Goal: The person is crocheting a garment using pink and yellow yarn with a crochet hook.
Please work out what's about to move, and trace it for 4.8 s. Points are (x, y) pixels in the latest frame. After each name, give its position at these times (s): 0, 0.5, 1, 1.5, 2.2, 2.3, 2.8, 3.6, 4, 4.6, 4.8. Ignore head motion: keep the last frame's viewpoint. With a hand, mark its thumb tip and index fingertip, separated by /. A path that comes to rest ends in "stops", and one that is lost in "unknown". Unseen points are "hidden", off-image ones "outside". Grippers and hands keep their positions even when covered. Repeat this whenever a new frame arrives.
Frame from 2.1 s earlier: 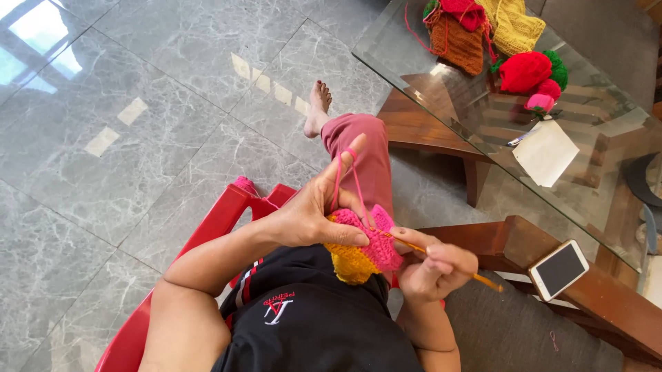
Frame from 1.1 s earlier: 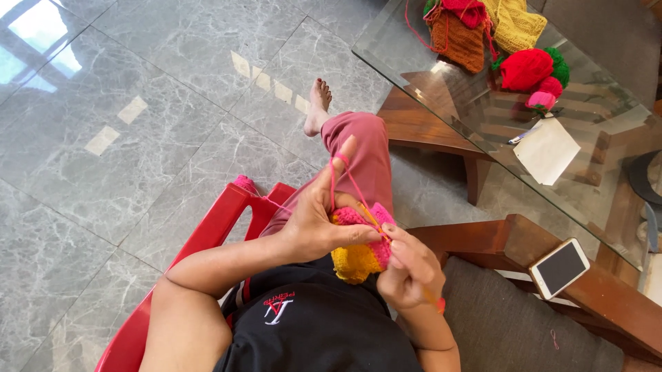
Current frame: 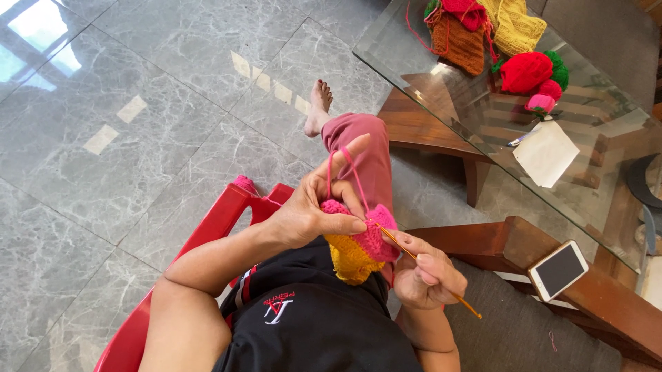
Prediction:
pink and yellow crochet piece: (358, 248) (364, 248) (361, 247) (365, 250) (403, 227) (360, 218) (360, 203) (359, 203) (382, 198) (353, 198) (360, 200)
orange crochet hook: (427, 271) (436, 261) (435, 239) (423, 243) (394, 167) (375, 159) (356, 133) (356, 135) (338, 118) (328, 131) (372, 139)
left hand: (364, 227)/(363, 140) (374, 237)/(370, 141) (367, 234)/(376, 153) (384, 227)/(393, 214) (362, 168)/(345, 179) (357, 162)/(358, 158) (339, 139)/(334, 144) (337, 143)/(335, 146) (311, 132)/(314, 131) (312, 145)/(314, 145) (347, 149)/(348, 147)
right hand: (429, 273)/(427, 263) (439, 263)/(431, 256) (455, 245)/(434, 237) (391, 252)/(391, 223) (463, 241)/(456, 217) (430, 216)/(435, 193) (377, 177)/(392, 177) (395, 211)/(394, 215) (467, 247)/(477, 233) (395, 195)/(396, 219) (390, 185)/(409, 148)

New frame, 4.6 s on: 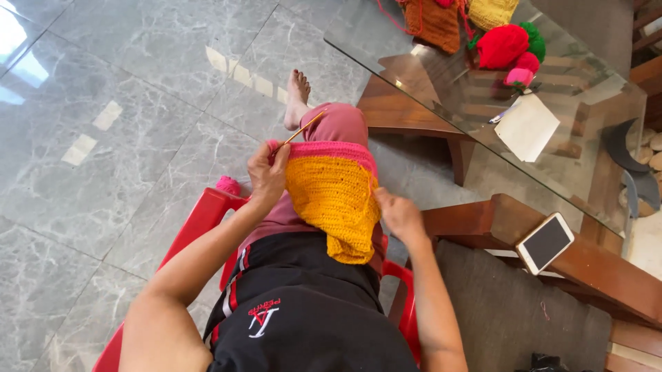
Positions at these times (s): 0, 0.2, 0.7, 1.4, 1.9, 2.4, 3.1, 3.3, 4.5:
pink and yellow crochet piece: (333, 196) (337, 200) (345, 236) (338, 244) (339, 243) (343, 242) (342, 244) (343, 242) (335, 240)
orange crochet hook: (300, 130) (343, 137) (392, 213) (406, 216) (414, 230) (419, 242) (414, 233) (402, 253) (368, 259)
left hand: (285, 146)/(287, 145) (318, 149)/(319, 147) (363, 209)/(357, 186) (343, 231)/(349, 165) (343, 226)/(348, 167) (343, 217)/(349, 180) (342, 221)/(348, 185) (341, 210)/(347, 189) (340, 210)/(337, 182)
right hand: (375, 189)/(379, 212) (365, 182)/(382, 142) (363, 209)/(366, 199) (408, 217)/(396, 212) (408, 227)/(399, 223) (402, 233)/(396, 226) (395, 226)/(391, 225) (375, 237)/(360, 220) (357, 245)/(355, 241)

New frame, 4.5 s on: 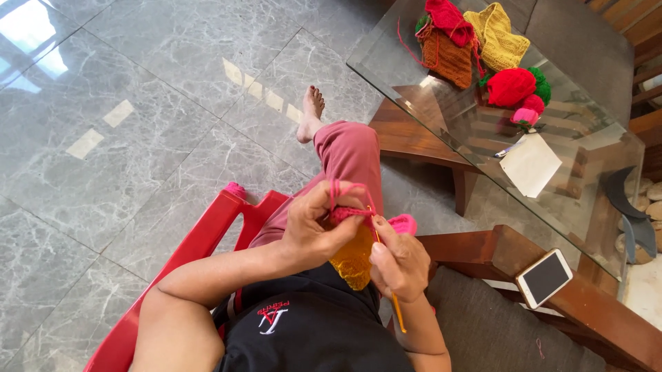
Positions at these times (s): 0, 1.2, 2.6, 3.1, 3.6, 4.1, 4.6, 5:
orange crochet hook: (386, 269) (436, 240) (432, 231) (436, 241) (396, 272) (389, 256) (393, 255) (421, 258)
left hand: (365, 218)/(366, 191) (335, 192)/(336, 217) (371, 234)/(376, 188) (369, 230)/(374, 190) (374, 221)/(376, 196) (373, 232)/(373, 190) (366, 219)/(364, 186) (365, 217)/(359, 203)
right hand: (376, 254)/(374, 249) (435, 238)/(428, 233) (439, 232)/(424, 227) (431, 236)/(418, 234) (379, 251)/(382, 243) (373, 246)/(376, 241) (376, 244)/(378, 234) (419, 257)/(407, 244)

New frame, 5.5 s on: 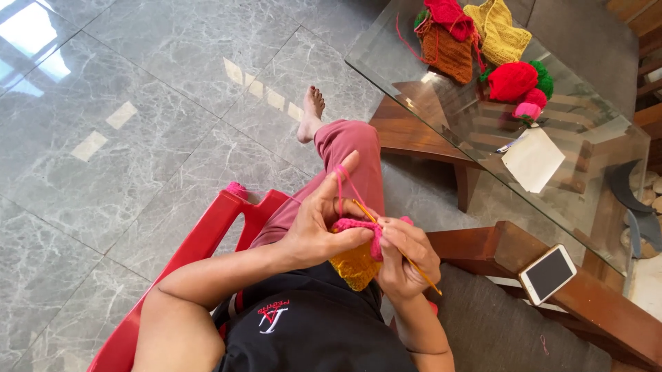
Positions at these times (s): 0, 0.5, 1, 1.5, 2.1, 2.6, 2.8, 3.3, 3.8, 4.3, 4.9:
orange crochet hook: (397, 247) (378, 236) (420, 268) (401, 245) (391, 240) (417, 263) (411, 264) (393, 261) (416, 267) (421, 244) (426, 252)
left hand: (372, 241)/(355, 161) (367, 243)/(353, 162) (363, 229)/(358, 159) (372, 250)/(363, 170) (371, 240)/(348, 157) (364, 229)/(353, 151) (365, 229)/(361, 165) (359, 225)/(357, 169) (361, 224)/(354, 153) (358, 216)/(353, 159) (364, 219)/(358, 165)
right hand: (380, 238)/(384, 233) (373, 245)/(371, 240) (423, 277)/(407, 254) (401, 249)/(392, 237) (385, 249)/(382, 235) (418, 271)/(409, 249) (408, 275)/(405, 252) (386, 267)/(388, 253) (415, 268)/(408, 257) (430, 253)/(414, 239) (428, 256)/(415, 240)

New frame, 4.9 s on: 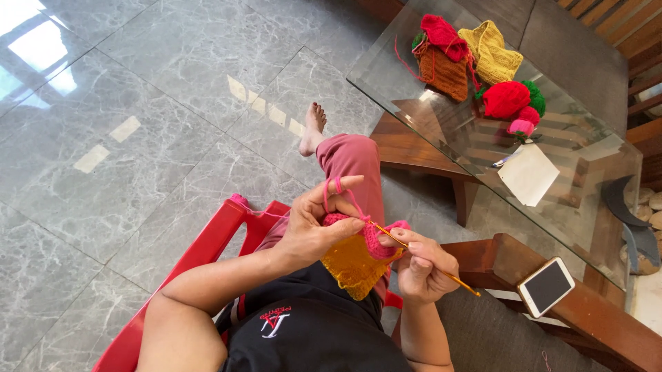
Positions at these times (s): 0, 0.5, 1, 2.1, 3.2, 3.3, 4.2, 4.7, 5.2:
orange crochet hook: (424, 258) (405, 271) (383, 269) (396, 267) (387, 260) (381, 252) (416, 276) (422, 273) (397, 237)
left hand: (365, 225)/(360, 174) (361, 222)/(367, 185) (362, 217)/(367, 197) (361, 218)/(362, 206) (371, 255)/(345, 159) (372, 248)/(346, 165) (361, 232)/(359, 162) (361, 248)/(376, 176) (372, 249)/(365, 175)
right hand: (426, 262)/(414, 247) (398, 268)/(395, 257) (375, 268)/(377, 255) (389, 267)/(387, 255) (372, 255)/(371, 252) (372, 245)/(368, 242) (414, 276)/(410, 266) (422, 275)/(411, 264) (401, 240)/(389, 233)

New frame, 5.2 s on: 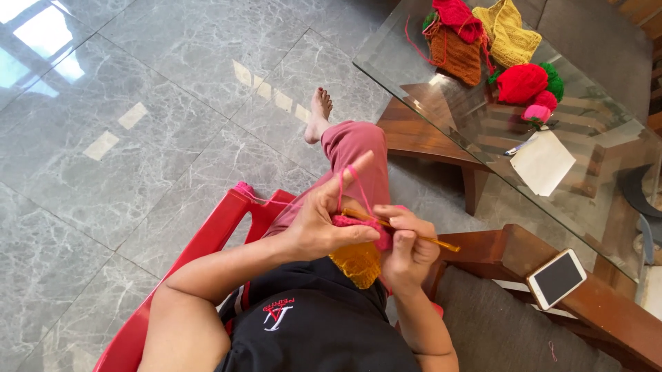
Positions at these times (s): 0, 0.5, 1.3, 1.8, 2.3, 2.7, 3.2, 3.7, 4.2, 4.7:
pink and yellow crochet piece: (359, 251) (365, 248) (368, 248) (365, 242) (366, 247) (365, 248) (372, 249) (366, 255) stops
orange crochet hook: (403, 229) (404, 232) (437, 246) (387, 253) (427, 265) (423, 252) (440, 235) (415, 251) (400, 247) (405, 248)
left hand: (378, 242)/(371, 165) (379, 241)/(381, 169) (372, 228)/(378, 170) (377, 222)/(379, 179) (369, 218)/(375, 191) (370, 228)/(376, 192) (359, 194)/(335, 207) (375, 249)/(364, 154) (379, 244)/(369, 158) (377, 241)/(375, 170)
right hand: (408, 233)/(395, 225) (402, 244)/(400, 245) (448, 249)/(430, 241) (379, 249)/(378, 242) (422, 269)/(420, 253) (426, 260)/(411, 243) (462, 235)/(442, 231) (417, 254)/(408, 241) (396, 250)/(390, 239) (408, 262)/(399, 243)

